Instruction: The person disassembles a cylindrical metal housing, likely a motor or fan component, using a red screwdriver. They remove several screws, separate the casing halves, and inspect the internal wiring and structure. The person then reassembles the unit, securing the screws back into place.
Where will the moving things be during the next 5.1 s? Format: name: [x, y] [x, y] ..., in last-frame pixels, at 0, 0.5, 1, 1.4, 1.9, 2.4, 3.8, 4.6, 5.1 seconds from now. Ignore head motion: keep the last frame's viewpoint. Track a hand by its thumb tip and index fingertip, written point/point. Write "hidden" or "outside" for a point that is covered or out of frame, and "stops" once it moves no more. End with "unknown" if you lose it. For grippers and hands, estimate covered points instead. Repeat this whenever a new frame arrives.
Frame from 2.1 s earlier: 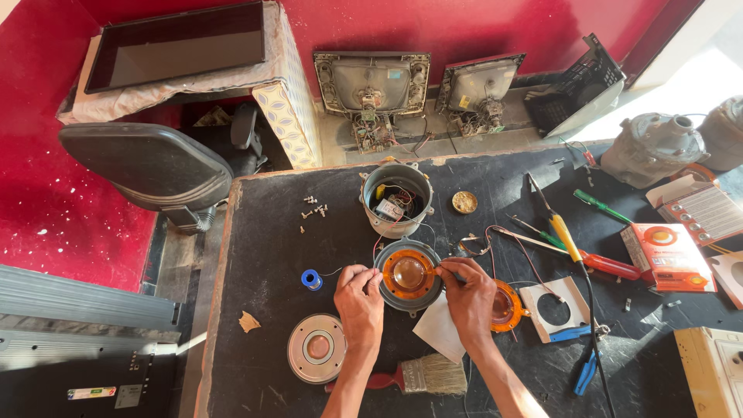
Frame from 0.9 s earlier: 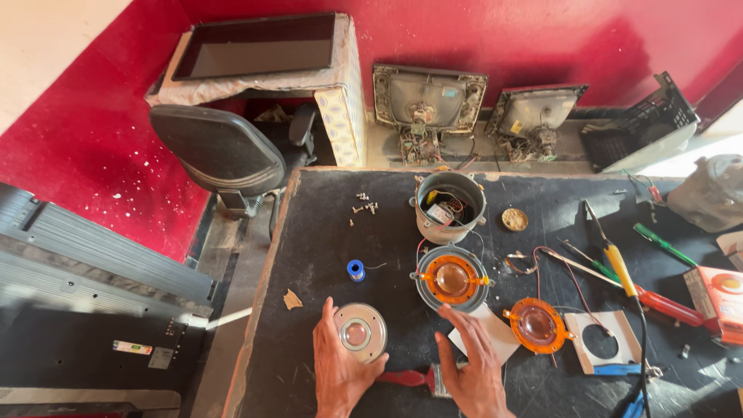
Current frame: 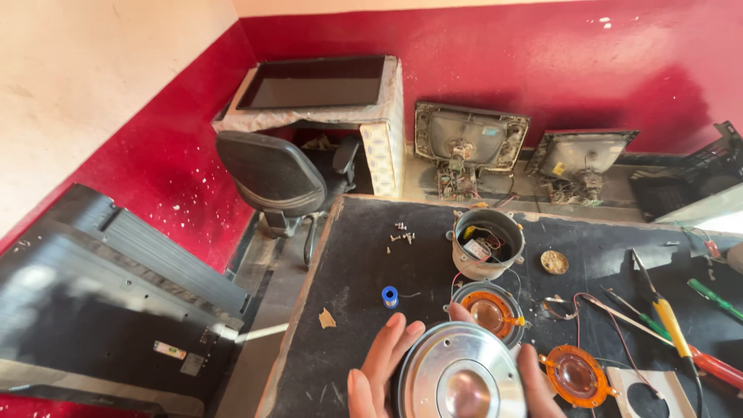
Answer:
round silver speaker magnet: [462, 383] [490, 363] [516, 345] [522, 356] [519, 355] [512, 361] [582, 409] [577, 411] [572, 397]
gray metal cover with orange diaphragm: [488, 313] [488, 313] [488, 313] [488, 313] [488, 313] [488, 313] [485, 317] [479, 318] [478, 326]
left hand: [351, 371]/[399, 325] [414, 374]/[442, 332] [435, 343]/[451, 300] [446, 348]/[443, 300] [460, 346]/[435, 291] [469, 354]/[422, 286] [479, 324]/[468, 312] [475, 357]/[456, 308] [483, 377]/[452, 303]
right hand: [534, 336]/[469, 307] [552, 321]/[498, 293] [555, 322]/[503, 294] [551, 319]/[498, 288] [543, 318]/[491, 287] [569, 340]/[517, 303] [636, 400]/[585, 344] outside/[602, 365] outside/[592, 360]

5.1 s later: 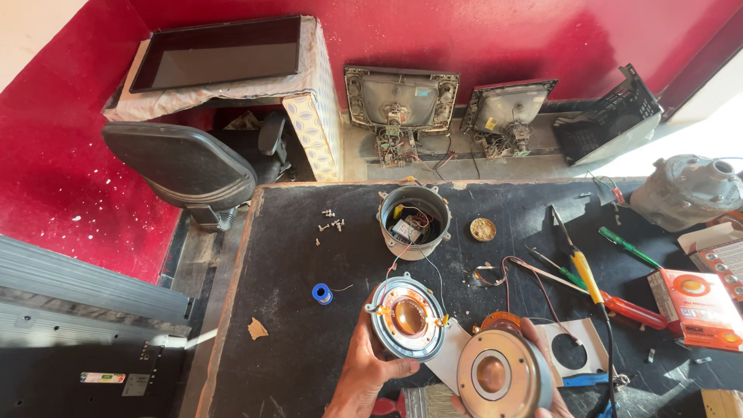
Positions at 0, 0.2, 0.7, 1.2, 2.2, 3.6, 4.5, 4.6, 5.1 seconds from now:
round silver speaker magnet: [502, 374] [505, 371] [488, 354] [473, 346] [456, 317] [450, 313] [446, 299] stops
gray metal cover with orange diaphragm: [407, 318] [408, 318] [403, 320] [402, 319] [406, 307] [404, 310] [404, 302] stops
left hand: [419, 366]/[387, 291] [419, 372]/[390, 293] [410, 371]/[385, 293] [408, 367]/[382, 294] [398, 331]/[399, 283] [391, 336]/[397, 286] [424, 347]/[405, 268] [427, 349]/[406, 267] [432, 350]/[411, 269]
right hand: [539, 393]/[524, 324] [535, 399]/[528, 323] [514, 359]/[503, 303] [495, 352]/[485, 300] [477, 320]/[464, 270] [442, 338]/[457, 267] [452, 305]/[442, 257] [455, 303]/[443, 258] [439, 309]/[438, 259]

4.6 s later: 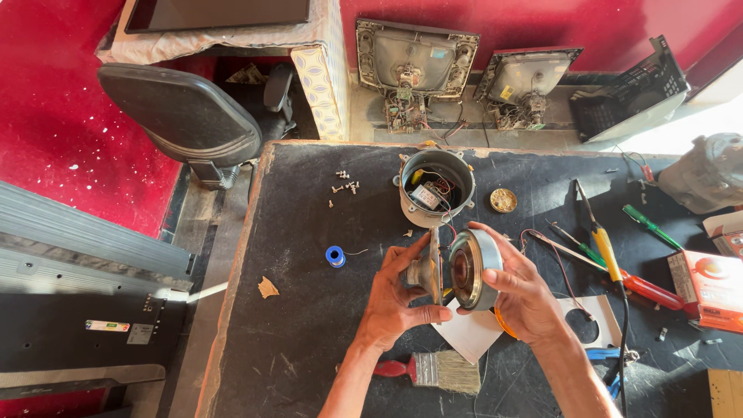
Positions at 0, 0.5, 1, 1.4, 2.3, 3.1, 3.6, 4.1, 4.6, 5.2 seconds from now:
round silver speaker magnet: [474, 269] [467, 271] [465, 269] [464, 269] [458, 270] [461, 270] [478, 265] [476, 264] [468, 264] [469, 261]
gray metal cover with orange diaphragm: [428, 271] [433, 271] [437, 272] [437, 273] [430, 270] [432, 271] [435, 265] [447, 267] stops
left hand: [453, 318]/[431, 235] [458, 320]/[436, 237] [461, 322]/[440, 236] [460, 322]/[439, 238] [455, 318]/[433, 236] [455, 319]/[436, 238] [457, 311]/[436, 235] [473, 315]/[447, 235] [471, 312]/[444, 234] [466, 313]/[445, 238]
right hand: [486, 274]/[470, 227] [468, 279]/[463, 229] [463, 279]/[463, 227] [458, 278]/[462, 228] [450, 285]/[456, 228] [450, 286]/[458, 230] [489, 254]/[471, 224] [480, 254]/[466, 226] [466, 262]/[465, 225] [465, 263]/[468, 222]

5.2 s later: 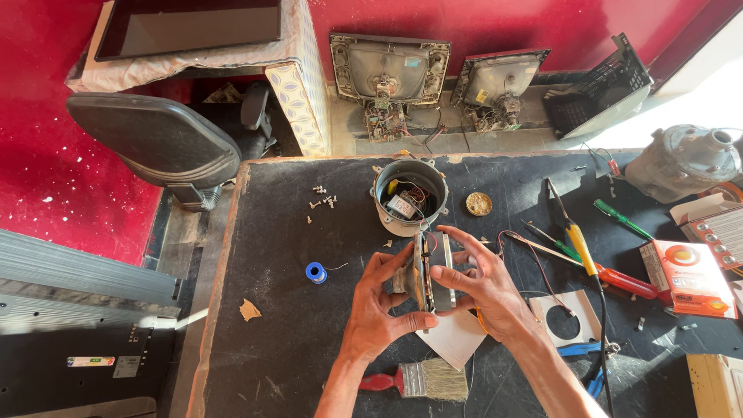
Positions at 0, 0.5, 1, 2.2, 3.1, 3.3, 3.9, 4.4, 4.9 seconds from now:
round silver speaker magnet: [441, 268] [440, 272] [438, 271] [459, 267] [451, 273] [449, 274] [455, 270] hidden hidden
gray metal cover with orange diaphragm: [414, 276] [412, 275] [410, 275] [425, 272] [423, 272] [423, 272] [429, 270] [448, 264] [436, 268]
left hand: [438, 321]/[417, 246] [437, 319]/[413, 244] [434, 319]/[411, 243] [455, 315]/[427, 238] [454, 319]/[426, 240] [451, 322]/[426, 241] [461, 323]/[427, 240] [496, 312]/[449, 230] [378, 264]/[384, 247]
right hand: [436, 270]/[440, 228] [431, 278]/[437, 232] [427, 278]/[434, 231] [468, 248]/[445, 231] [451, 260]/[443, 233] [449, 260]/[442, 234] [467, 260]/[444, 236] [490, 252]/[451, 246] [471, 255]/[448, 247]

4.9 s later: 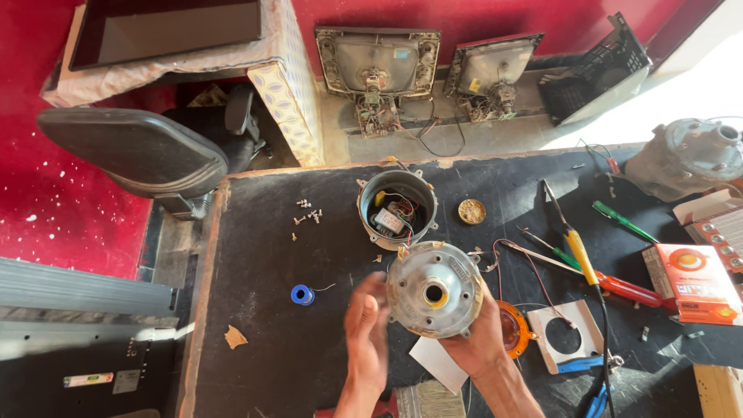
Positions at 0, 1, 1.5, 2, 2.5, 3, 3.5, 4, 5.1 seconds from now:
gray metal cover with orange diaphragm: [434, 289] [422, 290] [415, 296] [414, 297] [414, 296] [417, 299] [415, 299] [413, 297] [425, 288]
left hand: [369, 295]/[377, 270] [395, 295]/[407, 267] [391, 301]/[400, 267] [393, 299]/[399, 265] [395, 302]/[399, 265] [397, 304]/[403, 267] [394, 305]/[400, 269] [393, 302]/[400, 266] [398, 298]/[402, 271]
right hand: [471, 274]/[446, 266] [469, 269]/[454, 278] [468, 280]/[470, 264] [405, 322]/[416, 274] [404, 315]/[418, 278] [409, 322]/[420, 283] [410, 327]/[415, 282] [410, 324]/[416, 280] [324, 234]/[326, 208]

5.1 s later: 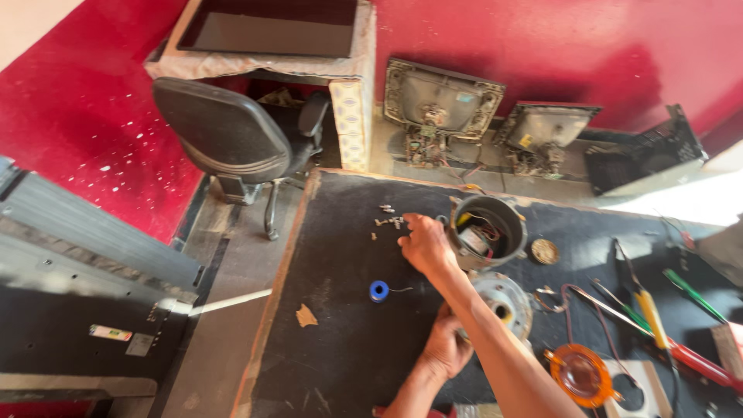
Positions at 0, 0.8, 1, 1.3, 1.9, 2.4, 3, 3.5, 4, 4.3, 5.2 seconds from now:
gray metal cover with orange diaphragm: [497, 309] [499, 310] [500, 311] [514, 316] [482, 319] [480, 314] [496, 314] [486, 314] [489, 317] stops
red-handled screwdriver: [671, 347] [671, 347] [671, 347] [671, 347] [671, 347] [671, 347] [671, 347] [671, 347] [668, 351] [658, 359] hidden
left hand: [469, 312]/[473, 289] [465, 305]/[478, 314] [464, 307]/[475, 311] [465, 311]/[474, 289] stops
right hand: [402, 237]/[407, 214] [408, 225]/[408, 219] [403, 227]/[402, 220] [448, 277]/[443, 260] [482, 306]/[480, 294] [483, 311]/[480, 301] [551, 321]/[564, 300] [726, 402]/[733, 383] [684, 381]/[679, 342] [680, 386]/[665, 354] unknown

